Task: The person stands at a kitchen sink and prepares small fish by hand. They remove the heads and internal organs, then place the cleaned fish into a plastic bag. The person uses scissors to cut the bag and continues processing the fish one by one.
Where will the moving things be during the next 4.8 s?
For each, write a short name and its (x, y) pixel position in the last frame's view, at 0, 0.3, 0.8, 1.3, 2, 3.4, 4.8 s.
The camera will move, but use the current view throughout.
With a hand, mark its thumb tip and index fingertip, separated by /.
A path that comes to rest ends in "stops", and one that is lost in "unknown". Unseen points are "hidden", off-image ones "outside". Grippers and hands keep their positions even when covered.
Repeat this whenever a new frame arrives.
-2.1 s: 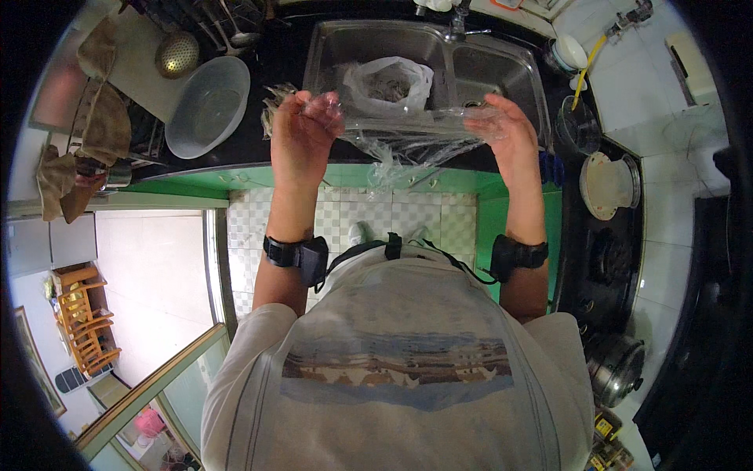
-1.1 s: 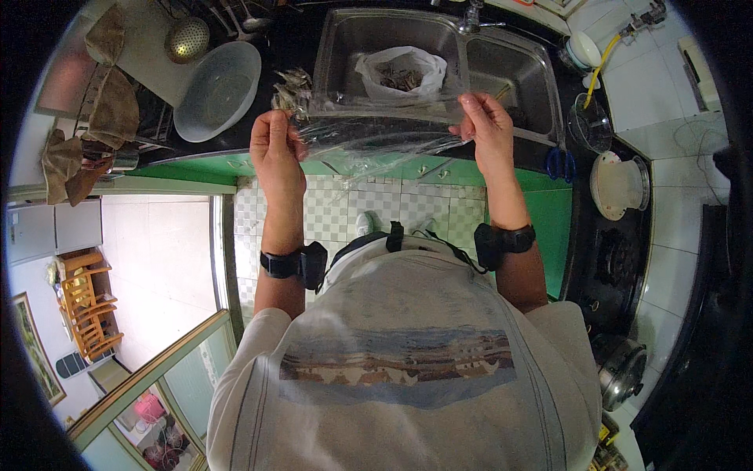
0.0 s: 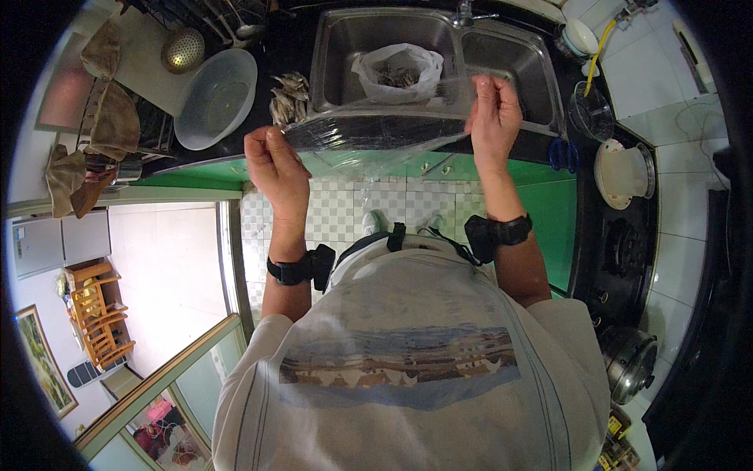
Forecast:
clear plastic wrap sheet: (382, 135) (383, 137) (398, 144) (428, 168) (435, 163) (435, 167) (430, 153)
left hand: (273, 130)/(282, 137) (269, 129)/(276, 137) (289, 133)/(297, 141) (430, 110)/(428, 98) (438, 107)/(433, 108) (452, 111)/(443, 120) (421, 95)/(425, 109)
right hand: (484, 80)/(473, 83) (486, 83)/(476, 85) (498, 86)/(486, 93) (463, 102)/(458, 102) (466, 128)/(463, 131) (451, 146)/(451, 145) (456, 171)/(456, 174)

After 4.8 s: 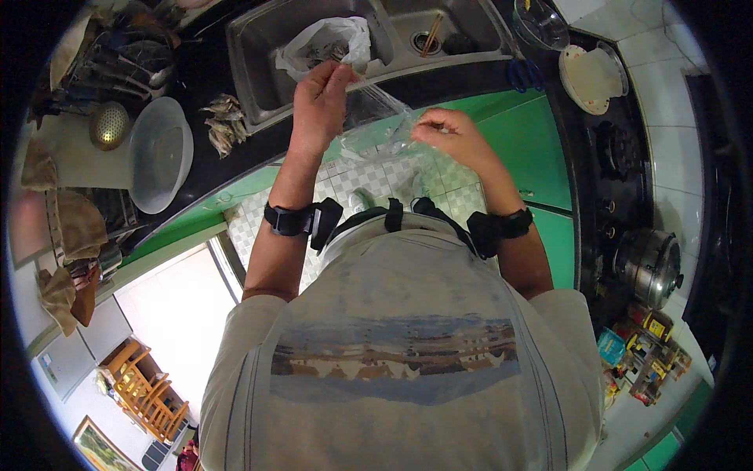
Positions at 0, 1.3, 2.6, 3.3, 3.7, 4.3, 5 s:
clear plastic wrap sheet: (379, 125) (325, 127) (405, 81) (408, 83) (403, 84) (407, 83) (420, 80)
left hand: (345, 69)/(356, 82) (253, 88)/(264, 96) (313, 97)/(310, 105) (374, 146)/(379, 149) (370, 164)/(372, 163) (386, 155)/(389, 167) (369, 56)/(366, 54)
right hand: (414, 132)/(415, 135) (398, 142)/(405, 129) (463, 30)/(471, 35) (432, 84)/(425, 66) (434, 81)/(428, 63) (406, 117)/(405, 125) (413, 130)/(410, 136)

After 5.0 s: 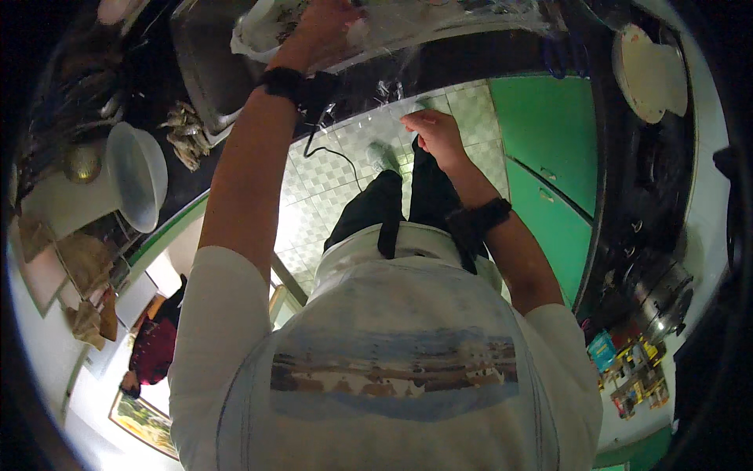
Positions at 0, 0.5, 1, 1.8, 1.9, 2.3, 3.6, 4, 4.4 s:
clear plastic wrap sheet: (418, 47) (395, 50) (396, 54) (400, 46) (402, 46) (409, 48) (443, 52) (434, 50) (434, 48)
left hand: (349, 17)/(346, 13) outside (373, 3)/(366, 0) outside outside outside (322, 44)/(321, 41) (310, 38)/(311, 35) (287, 33)/(283, 35)
right hand: (405, 118)/(403, 123) (420, 72)/(431, 69) (442, 86)/(451, 88) (442, 60)/(449, 61) (443, 64)/(449, 64) (480, 79)/(488, 80) (549, 31)/(550, 35) (506, 74)/(511, 70) (458, 96)/(453, 89)

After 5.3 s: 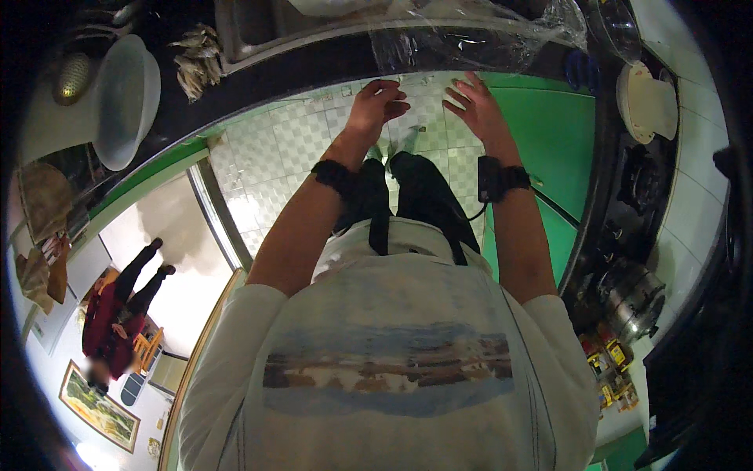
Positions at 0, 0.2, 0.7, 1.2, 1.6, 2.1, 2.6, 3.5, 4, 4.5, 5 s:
clear plastic wrap sheet: (476, 33) (476, 33) (476, 33) (476, 33) (458, 41) (456, 50) (458, 47) (460, 44) (464, 43) stops
blue-handled scissors: (581, 64) (581, 64) (581, 64) (578, 73) (549, 152) (460, 177) (451, 160) (449, 150) (450, 141) (444, 125) (443, 104)
left hand: (395, 87)/(399, 86) (396, 92)/(400, 93) (392, 100)/(393, 97) (396, 106)/(397, 102) (412, 112)/(413, 109) (413, 117)/(415, 113) (406, 119)/(414, 114) (405, 119)/(413, 114) (407, 118)/(416, 114) (410, 121)/(418, 117) (412, 121)/(420, 118)
right hand: (464, 84)/(459, 75) (464, 87)/(457, 85) (530, 86)/(533, 84) (574, 79)/(588, 79) (557, 159)/(534, 153) (454, 201)/(451, 186) (442, 177)/(432, 170) (441, 158)/(438, 169) (439, 147)/(428, 161) (433, 123)/(427, 147) (430, 100)/(433, 130)

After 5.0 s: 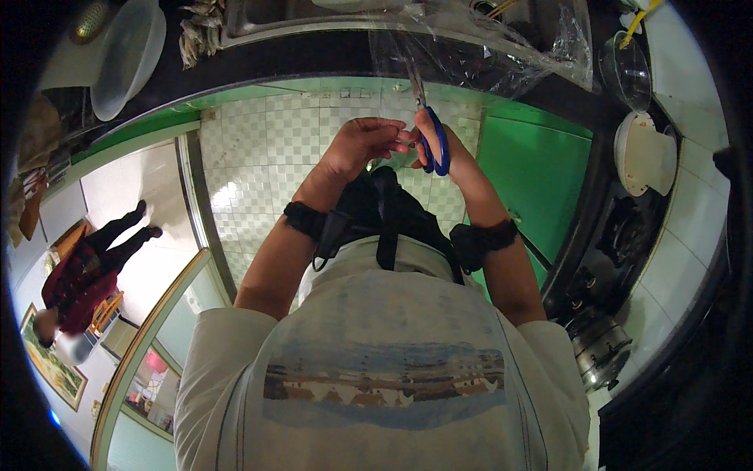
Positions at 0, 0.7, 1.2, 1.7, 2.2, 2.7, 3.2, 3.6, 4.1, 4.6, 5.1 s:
clear plastic wrap sheet: (471, 57) (477, 50) (478, 49) (482, 46) (489, 35) (492, 31) (490, 30) (498, 29) (498, 31) (515, 39) (492, 31)
blue-handled scissors: (427, 115) (424, 85) (416, 69) (399, 48) (386, 21) (375, 7) (377, 5) (393, 17) (390, 15) (401, 18) (430, 32)
left hand: (392, 128)/(403, 127) (395, 130)/(405, 129) (396, 134)/(404, 135) (394, 137)/(403, 138) (395, 138)/(405, 141) (393, 140)/(404, 143) (392, 138)/(403, 142) (394, 146)/(405, 151) (389, 152)/(401, 157) (391, 155)/(401, 159) (340, 30)/(340, 30)
right hand: (414, 108)/(413, 142) (423, 79)/(417, 120) (428, 69)/(415, 111) (428, 40)/(413, 90) (426, 7)/(424, 61) outside/(402, 53) outside/(403, 52) outside/(411, 75) outside/(416, 73) outside/(431, 79) (465, 24)/(440, 96)

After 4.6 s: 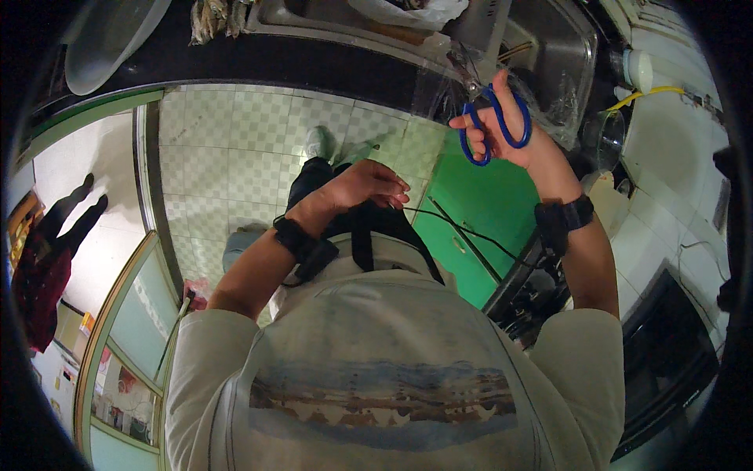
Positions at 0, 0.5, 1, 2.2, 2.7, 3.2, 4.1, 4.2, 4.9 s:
blue-handled scissors: (480, 99) (495, 124) (492, 125) (477, 66) (555, 161) (570, 167) (573, 176) stops
small clear plastic wrap piece: hidden hidden hidden hidden (401, 69) (431, 99) (477, 117) (467, 113) (392, 68)
left hand: (402, 189)/(405, 190) (384, 54)/(378, 49) (426, 33)/(420, 37) (418, 34)/(413, 41) (393, 3)/(394, 8) (419, 56)/(419, 62) (439, 70)/(436, 73) (405, 48)/(408, 56) (267, 32)/(295, 38)
right hand: (502, 69)/(455, 130) (512, 103)/(459, 147) (491, 119)/(450, 148) (465, 59)/(441, 88) (538, 171)/(550, 172) (554, 169)/(568, 168) (515, 105)/(503, 97) (509, 99)/(497, 90) (437, 13)/(430, 2)

